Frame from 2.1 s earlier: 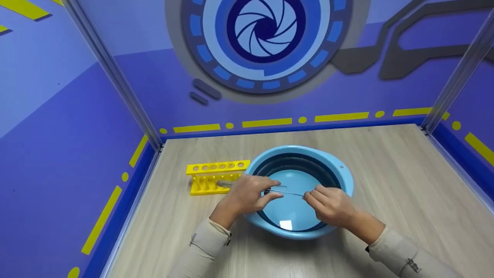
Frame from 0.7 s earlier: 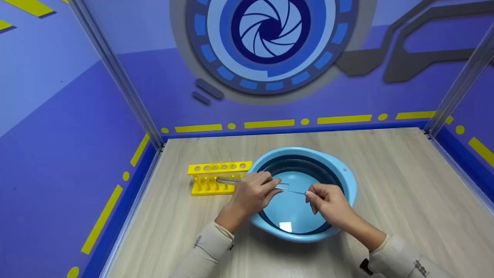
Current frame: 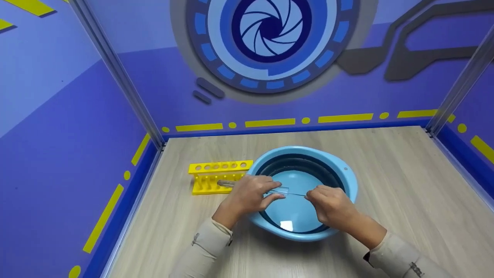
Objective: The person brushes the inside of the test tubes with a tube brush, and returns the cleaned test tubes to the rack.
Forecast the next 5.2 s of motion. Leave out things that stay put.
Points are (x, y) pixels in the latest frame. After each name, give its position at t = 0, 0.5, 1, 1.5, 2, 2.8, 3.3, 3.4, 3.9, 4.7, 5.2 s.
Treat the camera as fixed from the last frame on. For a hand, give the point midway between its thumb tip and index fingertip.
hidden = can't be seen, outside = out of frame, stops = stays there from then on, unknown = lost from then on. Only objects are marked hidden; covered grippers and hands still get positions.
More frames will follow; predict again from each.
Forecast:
clear glass test tube: (253, 187) (254, 190) (240, 189) (241, 188) (236, 181) (228, 183) (230, 184) (231, 184) (226, 182) (238, 181) (248, 184)
wire-handled tube brush: (268, 190) (269, 195) (289, 194) (293, 195) (296, 189) (306, 190) (308, 188) (308, 186) (306, 185) (292, 184) (284, 187)
left hand: (287, 193) (285, 198) (272, 195) (272, 194) (267, 186) (261, 191) (261, 190) (261, 189) (259, 185) (270, 183) (280, 189)
right hand: (307, 201) (311, 206) (332, 203) (338, 204) (339, 203) (352, 198) (355, 193) (353, 193) (352, 194) (336, 194) (326, 196)

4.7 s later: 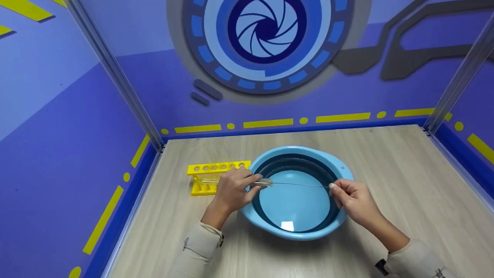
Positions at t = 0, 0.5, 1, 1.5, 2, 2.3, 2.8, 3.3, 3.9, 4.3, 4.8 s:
clear glass test tube: (235, 181) (245, 184) (255, 187) (255, 188) (256, 186) (256, 186) (254, 181) (255, 186) (253, 185) (253, 191) (253, 185)
wire-handled tube brush: (289, 184) (280, 186) (271, 189) (269, 190) (269, 188) (269, 189) (267, 186) (269, 191) (267, 189) (266, 194) (268, 189)
left hand: (267, 183) (277, 189) (285, 191) (288, 192) (289, 190) (289, 193) (288, 187) (289, 195) (288, 192) (287, 198) (287, 192)
right hand: (333, 193) (322, 196) (311, 197) (308, 200) (310, 200) (308, 199) (308, 201) stops

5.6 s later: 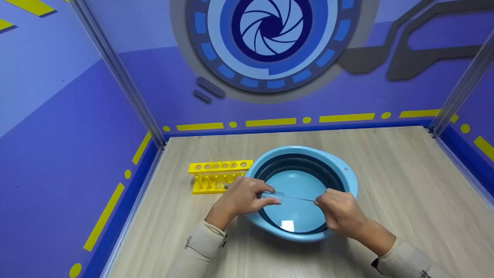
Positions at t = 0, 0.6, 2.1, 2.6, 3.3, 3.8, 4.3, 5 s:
clear glass test tube: (250, 191) (242, 190) (219, 177) (218, 178) (226, 165) (230, 160) (234, 156) (234, 150)
wire-handled tube brush: (277, 195) (285, 197) (309, 191) (313, 191) (305, 197) (302, 191) stops
left hand: (280, 199) (273, 199) (251, 181) (248, 180) (244, 159) (242, 154) (243, 147) (249, 142)
right hand: (317, 207) (326, 209) (357, 205) (357, 204) (340, 197) (338, 191) stops

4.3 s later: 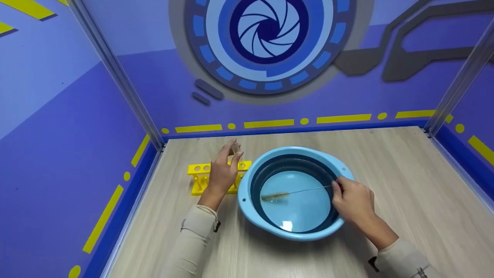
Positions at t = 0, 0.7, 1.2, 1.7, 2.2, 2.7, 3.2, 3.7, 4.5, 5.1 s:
wire-handled tube brush: (300, 192) (300, 191) (301, 191) (300, 192) (301, 192) (300, 193) (300, 193) (301, 193) (306, 195) (316, 195)
right hand: (336, 190) (337, 189) (337, 188) (337, 188) (338, 187) (338, 189) (337, 188) (338, 186) (342, 185) (355, 185)

